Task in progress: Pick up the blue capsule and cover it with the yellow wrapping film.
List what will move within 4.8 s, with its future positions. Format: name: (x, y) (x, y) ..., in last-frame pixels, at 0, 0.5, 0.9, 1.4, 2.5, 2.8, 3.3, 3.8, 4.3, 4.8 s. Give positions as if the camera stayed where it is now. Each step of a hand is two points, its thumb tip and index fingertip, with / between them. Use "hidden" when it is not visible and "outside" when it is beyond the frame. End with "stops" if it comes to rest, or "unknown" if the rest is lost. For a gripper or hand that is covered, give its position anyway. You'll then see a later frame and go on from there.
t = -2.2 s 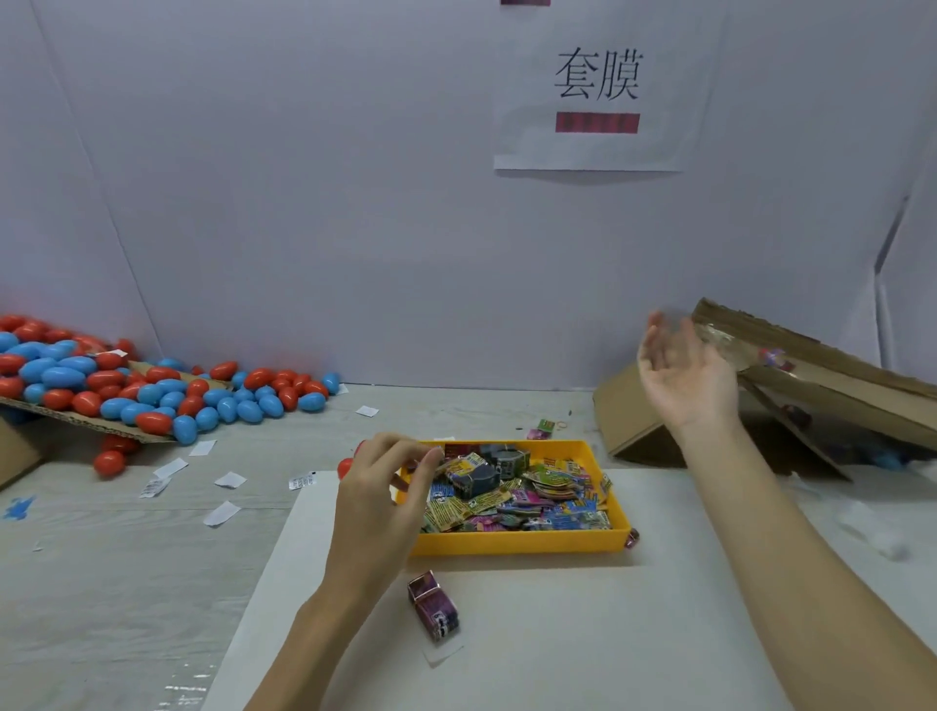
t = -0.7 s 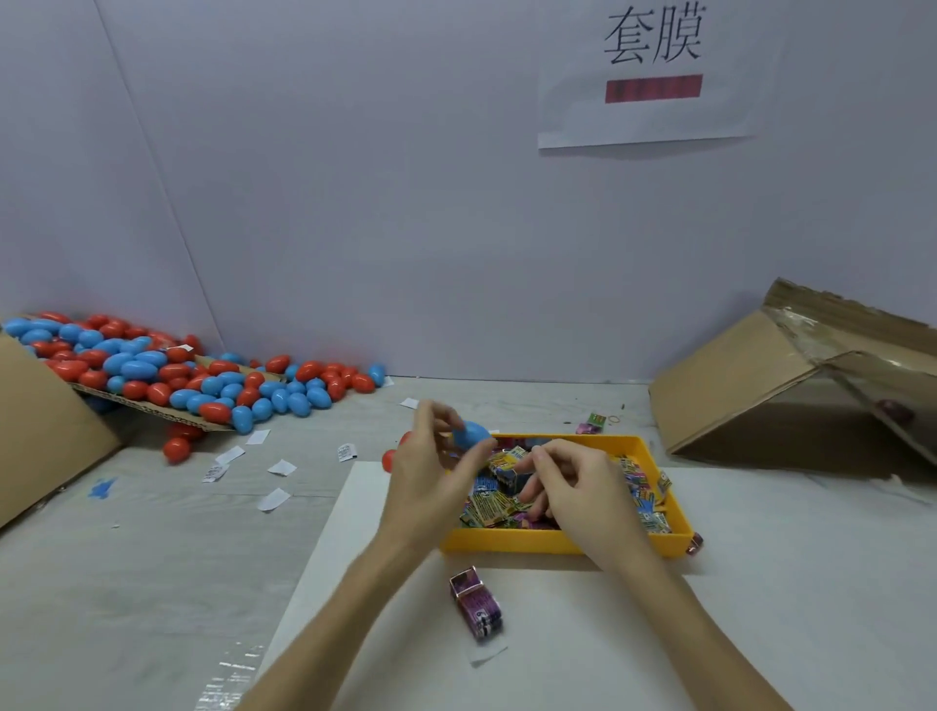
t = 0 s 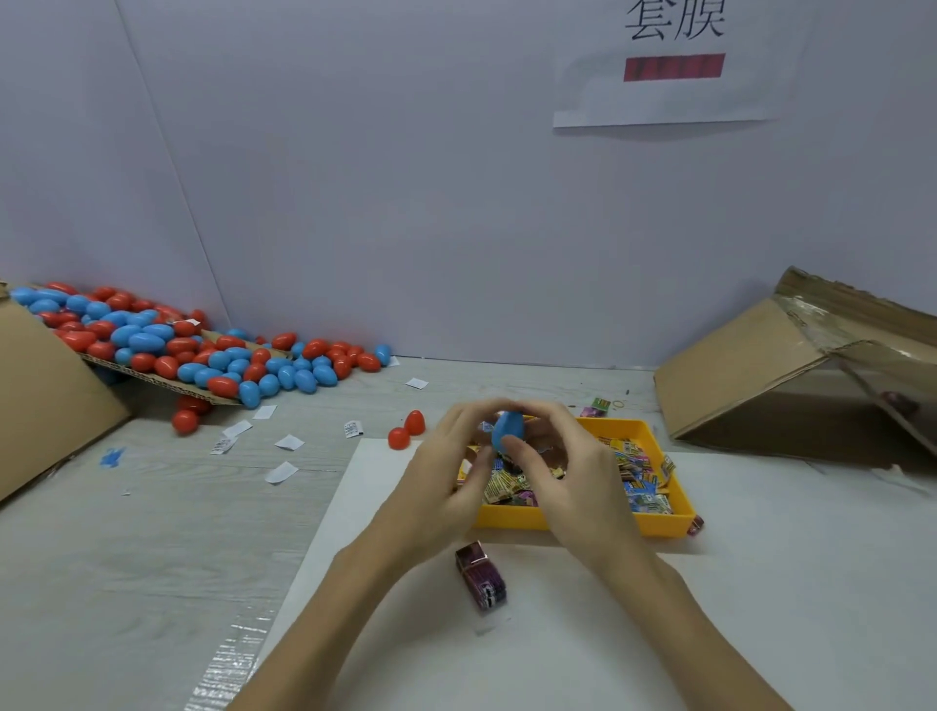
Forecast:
blue capsule: (507, 432) (453, 410) (447, 422) (476, 458) (469, 451) (463, 442) (459, 452) (485, 439) (492, 437) (496, 428)
yellow wrapping film: hidden hidden (507, 469) (517, 450) (514, 433) (514, 427) (508, 458) (526, 444) (515, 432) (516, 422)
left hand: (496, 445)/(518, 402) (436, 400)/(466, 396) (427, 414)/(459, 406) (518, 463)/(506, 453) (506, 442)/(505, 451) (495, 433)/(497, 440) (498, 449)/(493, 458) (493, 446)/(484, 403) (504, 455)/(497, 421) (497, 437)/(474, 388)
right hand: (504, 439)/(511, 406) (487, 475)/(487, 498) (516, 466)/(503, 452) (527, 435)/(520, 417) (531, 424)/(516, 423) (536, 420)/(517, 417) (510, 454)/(499, 437) (544, 422)/(538, 439) (521, 435)/(515, 430) (525, 424)/(526, 411)

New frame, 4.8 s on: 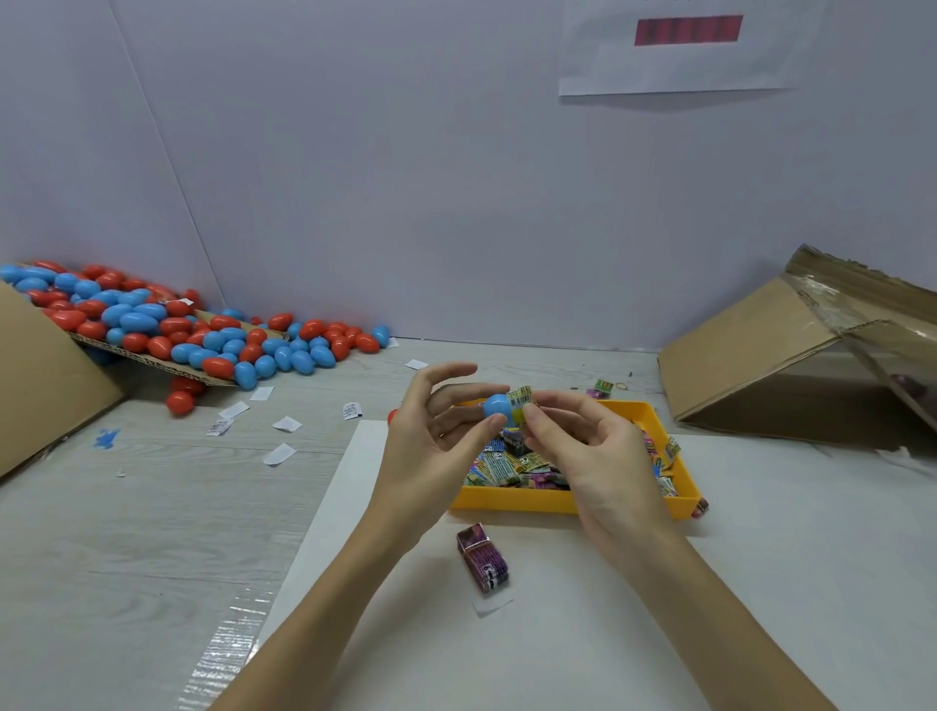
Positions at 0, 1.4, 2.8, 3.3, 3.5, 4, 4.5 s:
blue capsule: (499, 409) (508, 412) (509, 416) (508, 403) (509, 410) (532, 398) (927, 308)
yellow wrapping film: (520, 403) (521, 427) (515, 418) (506, 403) (513, 410) (537, 404) (922, 315)
left hand: (500, 418)/(477, 368) (507, 426)/(510, 380) (497, 411)/(512, 389) (496, 416)/(493, 402) (501, 421)/(497, 404) (487, 417)/(491, 387) (462, 403)/(482, 419)
right hand: (529, 405)/(530, 391) (519, 404)/(487, 420) (523, 399)/(494, 405) (521, 420)/(518, 379) (524, 410)/(514, 393) (549, 403)/(537, 399) (760, 314)/(725, 294)

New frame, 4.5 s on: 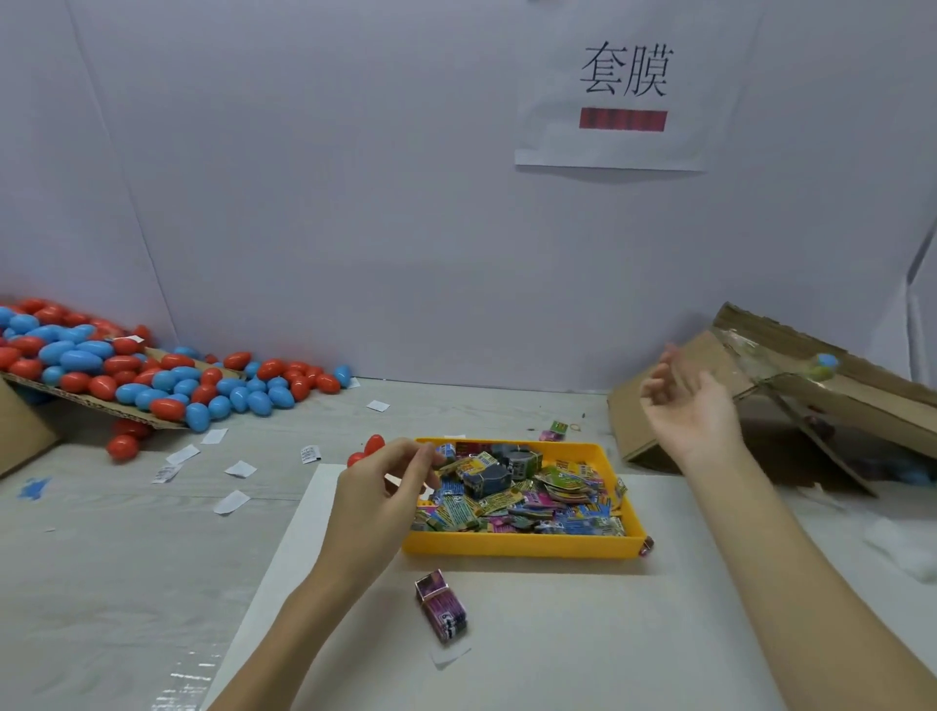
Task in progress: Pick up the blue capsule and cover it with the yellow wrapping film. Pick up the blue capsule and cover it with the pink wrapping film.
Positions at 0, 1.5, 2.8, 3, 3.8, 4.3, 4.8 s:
blue capsule: hidden (440, 436) (479, 449) (471, 449) (418, 449) (410, 454) (430, 465)
left hand: (424, 449)/(443, 465) (443, 436)/(448, 410) (479, 462)/(480, 428) (472, 452)/(470, 430) (440, 452)/(441, 415) (426, 449)/(451, 442) (476, 468)/(473, 457)
right hand: (692, 365)/(662, 346) (491, 457)/(481, 463) (499, 445)/(478, 470) (494, 444)/(479, 437) (467, 487)/(457, 515) (465, 491)/(479, 512) (492, 464)/(483, 453)

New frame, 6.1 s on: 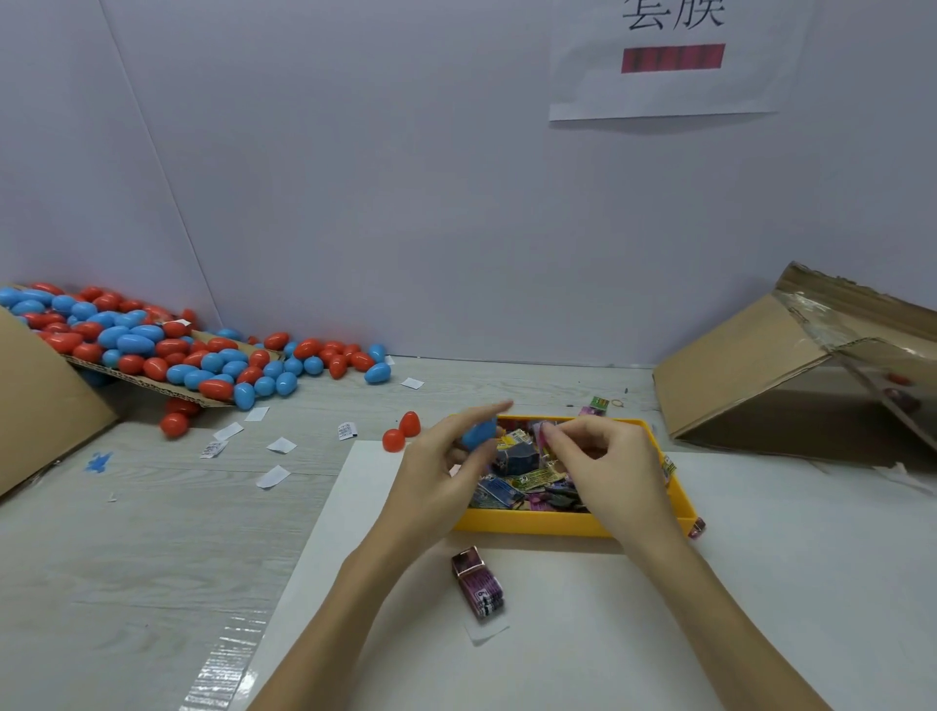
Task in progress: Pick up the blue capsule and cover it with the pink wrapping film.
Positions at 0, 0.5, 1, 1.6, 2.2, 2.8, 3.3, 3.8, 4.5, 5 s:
blue capsule: (479, 432) (506, 442) (506, 441) (503, 431) (502, 424) (487, 429) (500, 420) (506, 425) stops
pink wrapping film: (540, 435) (538, 445) (539, 447) (531, 427) (525, 416) (510, 427) (523, 430) (527, 425) (526, 428) (523, 435)
left hand: (494, 444)/(508, 401) (507, 454)/(513, 418) (510, 450)/(506, 422) (505, 434)/(502, 410) (503, 426)/(492, 407) (500, 428)/(495, 407) (507, 426)/(499, 396) (501, 427)/(505, 397) (503, 425)/(502, 392) (516, 438)/(512, 390)
right hand: (548, 424)/(543, 437) (544, 435)/(541, 433) (545, 425)/(536, 446) (529, 429)/(532, 419) (528, 427)/(524, 407) (516, 441)/(509, 419) (527, 425)/(516, 411) (531, 420)/(523, 409) (526, 421)/(517, 411) (520, 423)/(494, 433)

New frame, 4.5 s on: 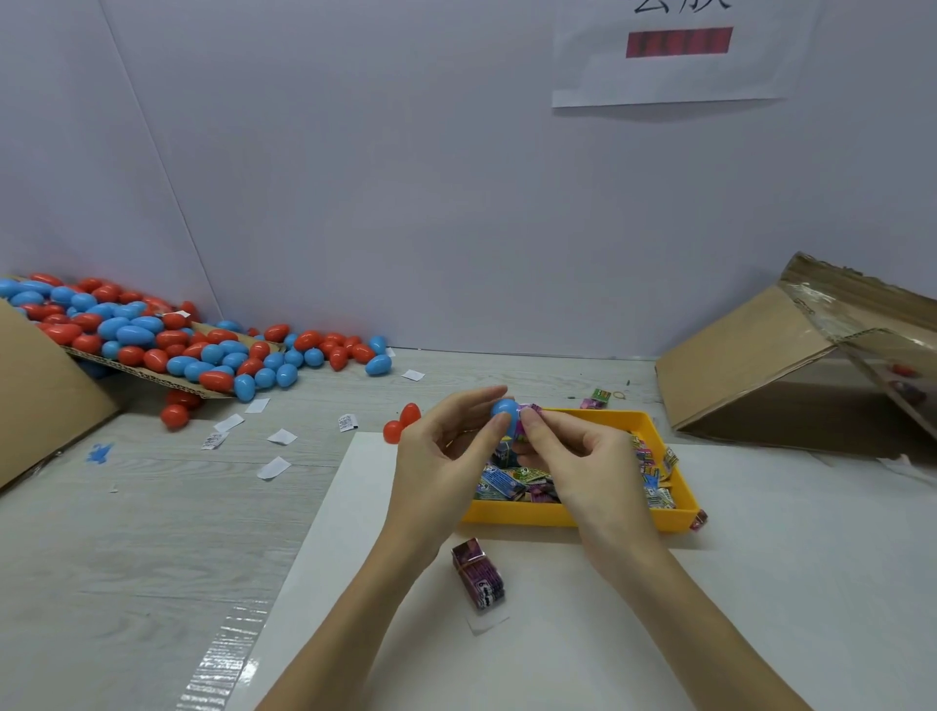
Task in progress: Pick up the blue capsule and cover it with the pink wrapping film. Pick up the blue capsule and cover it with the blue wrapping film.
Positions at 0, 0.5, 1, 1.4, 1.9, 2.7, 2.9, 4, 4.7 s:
blue capsule: (507, 415) (508, 416) (511, 426) (524, 438) (511, 425) (527, 429) (524, 428) hidden hidden
left hand: (504, 416)/(503, 383) (517, 429)/(513, 381) (510, 427)/(510, 389) (509, 426)/(514, 398) (519, 435)/(516, 398) (499, 446)/(518, 407) (500, 450)/(513, 411) (406, 407)/(417, 400) (394, 374)/(399, 351)
right hand: (527, 412)/(519, 403) (521, 414)/(496, 424) (517, 412)/(482, 430) (518, 409)/(483, 424) (535, 409)/(490, 431) (505, 440)/(507, 419) (505, 433)/(505, 414) (586, 392)/(549, 412) (549, 409)/(533, 444)

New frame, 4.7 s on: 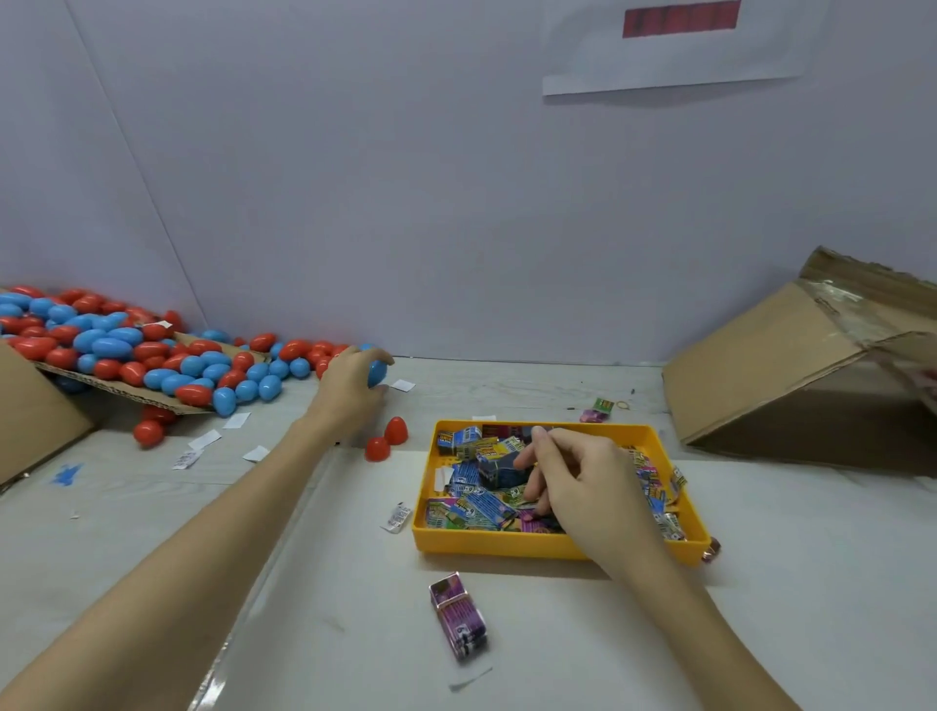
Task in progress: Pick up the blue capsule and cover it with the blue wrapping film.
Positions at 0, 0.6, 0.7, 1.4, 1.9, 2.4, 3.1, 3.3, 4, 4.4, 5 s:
blue capsule: (375, 372) (489, 449) (480, 446) (443, 430) (417, 438) (428, 442) (428, 451) (427, 450) (436, 469) stops
blue wrapping film: hidden hidden hidden hidden hidden hidden (495, 500) (506, 474) (509, 446) (488, 452) (499, 449)
left hand: (381, 385)/(386, 360) (485, 463)/(499, 415) (484, 463)/(480, 410) (432, 421)/(458, 405) (442, 426)/(425, 418) (450, 435)/(437, 424) (453, 439)/(443, 429) (452, 440)/(441, 428) (496, 450)/(481, 438) (475, 446)/(477, 455) (483, 456)/(485, 457)
right hand: (540, 426)/(522, 465) (516, 443)/(503, 404) (505, 451)/(497, 421) (484, 469)/(476, 463) (485, 491)/(492, 492) (493, 500)/(508, 492) (491, 500)/(514, 492) (502, 483)/(509, 485) (510, 440)/(503, 460) (521, 425)/(513, 430) (516, 430)/(504, 436)

